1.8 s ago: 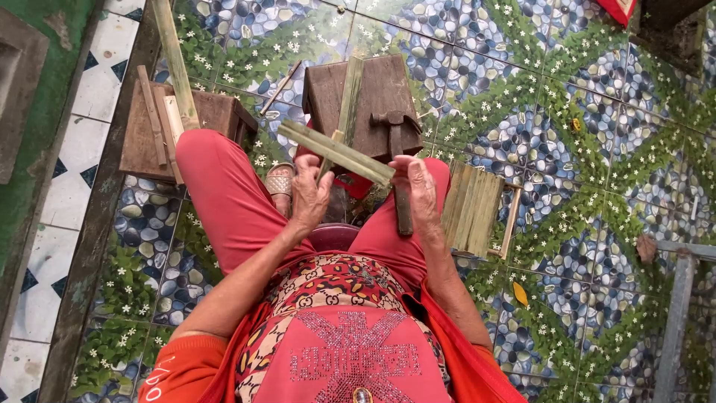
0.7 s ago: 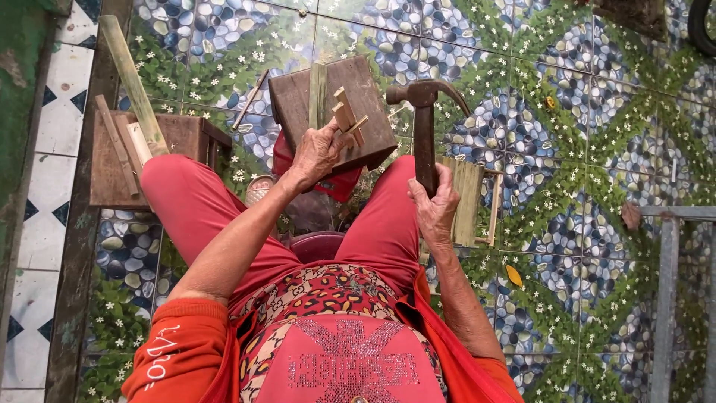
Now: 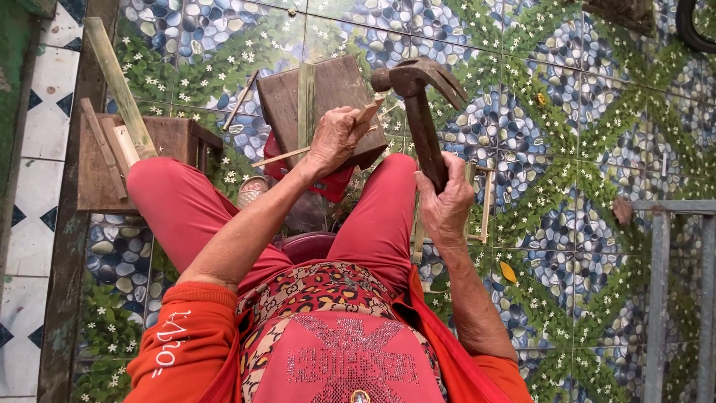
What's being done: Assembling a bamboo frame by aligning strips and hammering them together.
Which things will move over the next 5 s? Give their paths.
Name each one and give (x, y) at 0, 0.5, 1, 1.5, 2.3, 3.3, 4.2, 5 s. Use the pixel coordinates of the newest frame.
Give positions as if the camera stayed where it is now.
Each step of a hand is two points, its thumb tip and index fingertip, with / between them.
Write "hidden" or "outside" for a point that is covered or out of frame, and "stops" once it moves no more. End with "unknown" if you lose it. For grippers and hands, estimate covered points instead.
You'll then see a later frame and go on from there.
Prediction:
claw hammer: (420, 116) (440, 113) (439, 110) (429, 125) (430, 113) (437, 104) (425, 116) (437, 130)
crossed bamboo strip frame: (362, 121) (365, 121) (365, 122) (361, 123) (362, 118) (361, 115) (361, 120) (347, 110)
left hand: (369, 124)/(356, 130) (370, 125)/(359, 130) (372, 128)/(362, 129) (370, 126)/(363, 131) (369, 123)/(359, 127) (366, 122)/(359, 124) (366, 123)/(360, 127) (356, 113)/(355, 118)
right hand: (418, 169)/(437, 156) (448, 171)/(470, 150) (447, 170)/(465, 146) (447, 181)/(457, 161) (446, 167)/(456, 146) (451, 160)/(463, 141) (443, 165)/(451, 144) (432, 183)/(440, 169)

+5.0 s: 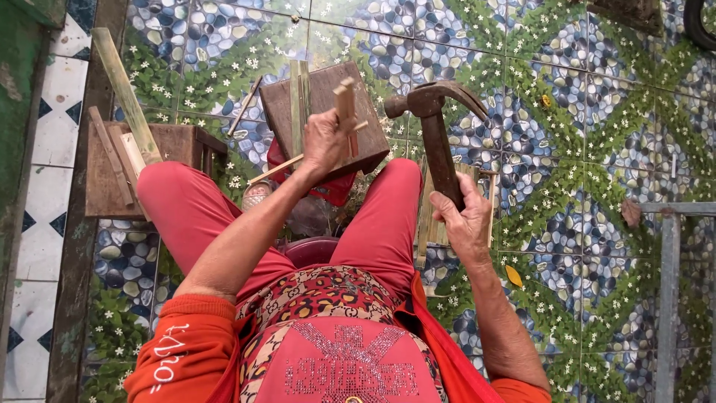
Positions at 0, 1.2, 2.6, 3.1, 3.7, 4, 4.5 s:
claw hammer: (435, 139) (398, 149) (406, 160) (395, 151) (392, 141) (389, 140) (390, 133)
crossed bamboo strip frame: (347, 119) (326, 148) (329, 122) (336, 138) (349, 135) stops
left hand: (356, 121)/(354, 126) (318, 132)/(327, 134) (332, 109)/(330, 112) (340, 139)/(332, 132) (336, 136)/(335, 131) (338, 144)/(336, 129) (346, 151)/(341, 137)
right hand: (431, 191)/(440, 177) (397, 166)/(393, 177) (399, 185)/(401, 187) (399, 188)/(403, 181) (397, 177)/(405, 168) (401, 178)/(408, 168) (406, 170)/(413, 159)

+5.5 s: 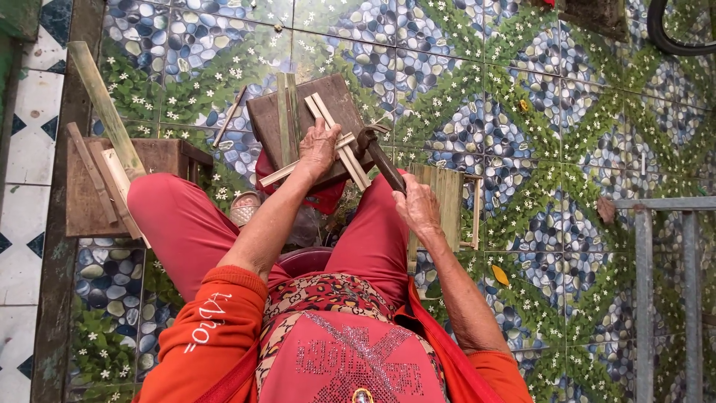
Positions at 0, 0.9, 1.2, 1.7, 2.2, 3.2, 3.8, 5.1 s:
claw hammer: (383, 161) (393, 165) (361, 170) stops
crossed bamboo strip frame: (339, 143) (324, 127) (309, 127) (319, 144) (317, 142) (319, 149) (317, 156) (319, 148)
left hand: (335, 158)/(336, 135) (318, 144)/(314, 136) (300, 143)/(295, 138) (314, 158)/(319, 164) (315, 159)/(319, 167) (324, 166)/(323, 178) (321, 172)/(322, 182) (314, 165)/(313, 156)
right hand: (393, 195)/(397, 183) (391, 192)/(396, 189) (356, 193)/(361, 192) (401, 142)/(394, 136) (350, 178)/(351, 153) (342, 183)/(344, 155) (340, 184)/(341, 153) (359, 196)/(367, 191)

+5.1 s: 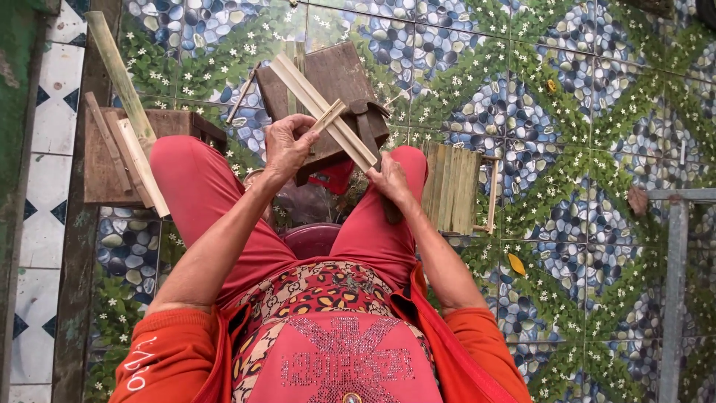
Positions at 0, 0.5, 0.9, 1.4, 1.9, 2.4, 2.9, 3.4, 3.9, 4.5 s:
claw hammer: (370, 143) (401, 136) (389, 151) (378, 159) (385, 137) (384, 142) (377, 156) (371, 158) (377, 150) (374, 148)
crossed bamboo strip frame: (326, 118) (329, 124) (341, 128) stops
left hand: (320, 136)/(319, 125) (324, 140)/(324, 133) (335, 142)/(336, 136) (337, 142)/(338, 137) (337, 140)/(335, 134) (337, 140)/(336, 131) (338, 143)/(333, 126) stops
right hand: (368, 172)/(377, 167) (392, 165)/(402, 158) (378, 173)/(385, 170) (367, 180)/(374, 177) (385, 175)/(393, 159) (396, 175)/(399, 155) (365, 178)/(372, 167) (360, 180)/(367, 167) (369, 179)/(377, 164) (371, 181)/(381, 160)

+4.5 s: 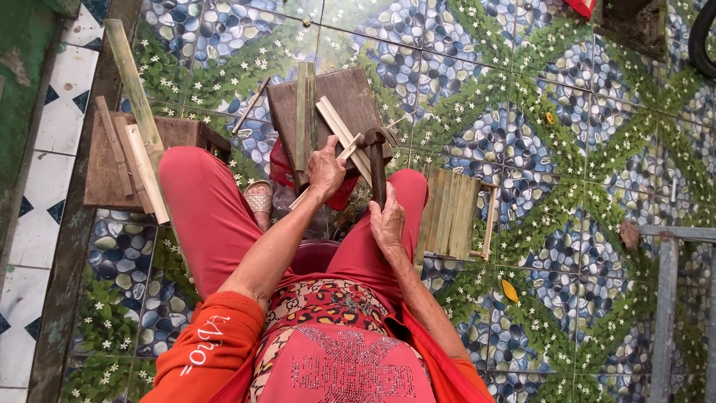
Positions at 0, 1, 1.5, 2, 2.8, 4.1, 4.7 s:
claw hammer: (378, 170) (377, 140) (362, 120) (364, 126) (372, 121) (366, 104) (380, 133)
left hand: (343, 161)/(340, 142) (346, 163)/(342, 167) stops
right hand: (372, 201)/(384, 181) (405, 165)/(399, 154) (395, 137)/(386, 128) (388, 140)/(387, 131) (400, 137)/(394, 128) (398, 129)/(394, 119) (407, 162)/(408, 154)

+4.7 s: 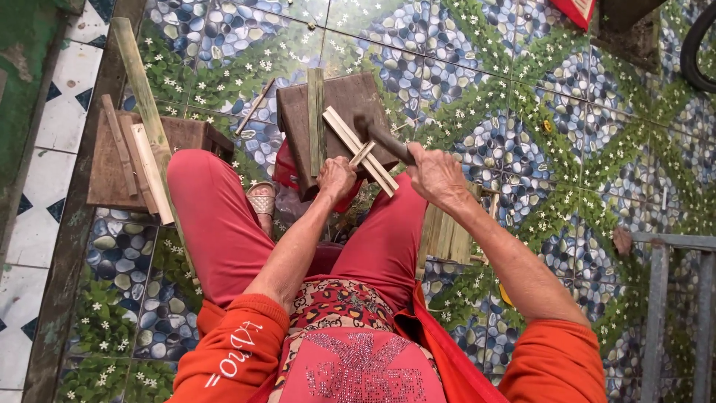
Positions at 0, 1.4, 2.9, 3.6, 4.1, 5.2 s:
claw hammer: (388, 141) (395, 138) (400, 141) (414, 118) (406, 135) (406, 137)
right hand: (415, 170)/(415, 163) (415, 171)/(416, 155) (419, 173)/(419, 160) (425, 156)/(429, 141) (421, 169)/(425, 155) (414, 173)/(420, 159)

